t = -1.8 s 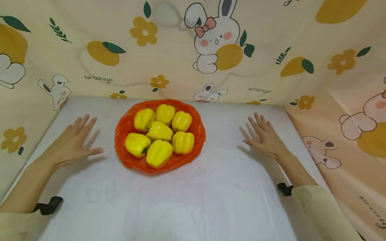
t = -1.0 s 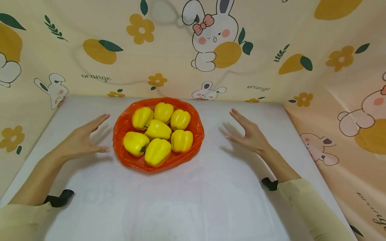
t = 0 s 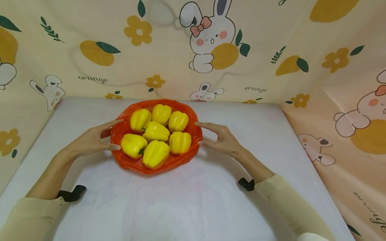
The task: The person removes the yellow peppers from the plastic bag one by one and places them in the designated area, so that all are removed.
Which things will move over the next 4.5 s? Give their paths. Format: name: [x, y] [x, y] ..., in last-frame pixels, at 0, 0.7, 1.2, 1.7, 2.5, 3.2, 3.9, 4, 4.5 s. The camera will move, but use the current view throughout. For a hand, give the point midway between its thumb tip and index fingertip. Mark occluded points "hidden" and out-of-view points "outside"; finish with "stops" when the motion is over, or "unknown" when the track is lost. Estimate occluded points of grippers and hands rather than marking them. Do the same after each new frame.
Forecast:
yellow bell pepper: [180, 143] [180, 143] [180, 142] [179, 143] [186, 132] [202, 119] [211, 110] [213, 109] [215, 107]
right hand: [202, 134] [188, 136] [182, 141] [183, 143] [189, 131] [206, 119] [215, 109] [216, 107] [219, 105]

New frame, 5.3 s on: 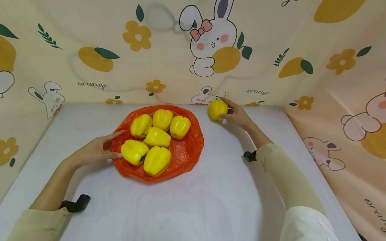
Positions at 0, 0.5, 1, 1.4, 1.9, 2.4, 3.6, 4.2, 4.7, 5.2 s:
yellow bell pepper: [180, 127] [180, 127] [180, 127] [180, 127] [180, 127] [180, 127] [180, 126] [181, 125] [183, 122] [190, 118]
right hand: [224, 106] [226, 106] [227, 103] [222, 105] [211, 111] [199, 116] [184, 124] [183, 124] [187, 121] [193, 117]

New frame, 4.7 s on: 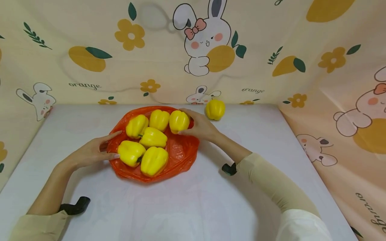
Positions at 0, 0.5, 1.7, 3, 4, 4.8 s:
yellow bell pepper: [179, 122] [186, 118] [211, 102] [233, 101] [232, 109] [232, 109]
right hand: [183, 121] [189, 117] [214, 101] [238, 100] [237, 108] [236, 104]

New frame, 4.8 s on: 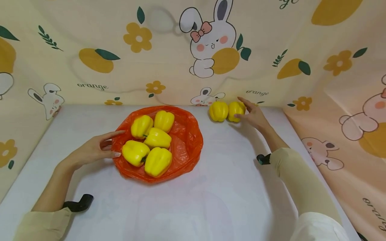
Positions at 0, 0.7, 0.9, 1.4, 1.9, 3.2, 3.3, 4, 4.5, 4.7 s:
yellow bell pepper: [164, 121] [164, 121] [164, 121] [164, 121] [164, 121] [164, 120] [163, 120] [165, 120] [169, 114] [173, 110]
right hand: [240, 106] [228, 102] [221, 103] [204, 106] [190, 112] [171, 120] [170, 119] [169, 118] [175, 113] [179, 108]

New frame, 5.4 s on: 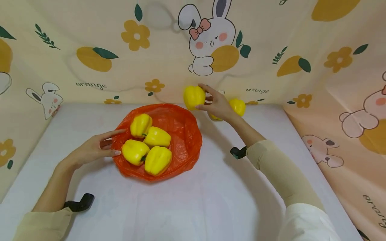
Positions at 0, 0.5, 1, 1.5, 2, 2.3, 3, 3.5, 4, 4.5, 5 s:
yellow bell pepper: [194, 97] [207, 97] [221, 95] [236, 95] [247, 97] [251, 98] [255, 105] [252, 110] stops
right hand: [200, 96] [213, 95] [228, 93] [243, 93] [255, 95] [260, 96] [262, 103] [258, 109] [258, 108] [262, 106] [255, 102]

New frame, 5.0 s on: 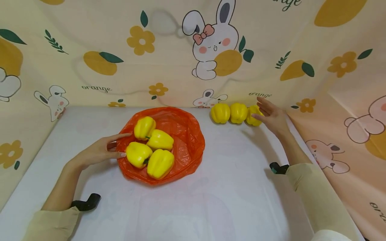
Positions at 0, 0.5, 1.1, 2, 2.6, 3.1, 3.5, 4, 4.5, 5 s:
yellow bell pepper: [160, 140] [160, 140] [160, 140] [160, 140] [160, 140] [160, 140] [161, 139] [164, 136] [173, 133] [187, 129]
right hand: [258, 106] [237, 109] [217, 116] [184, 129] [171, 135] [163, 139] [164, 139] [167, 134] [176, 130] [192, 126]

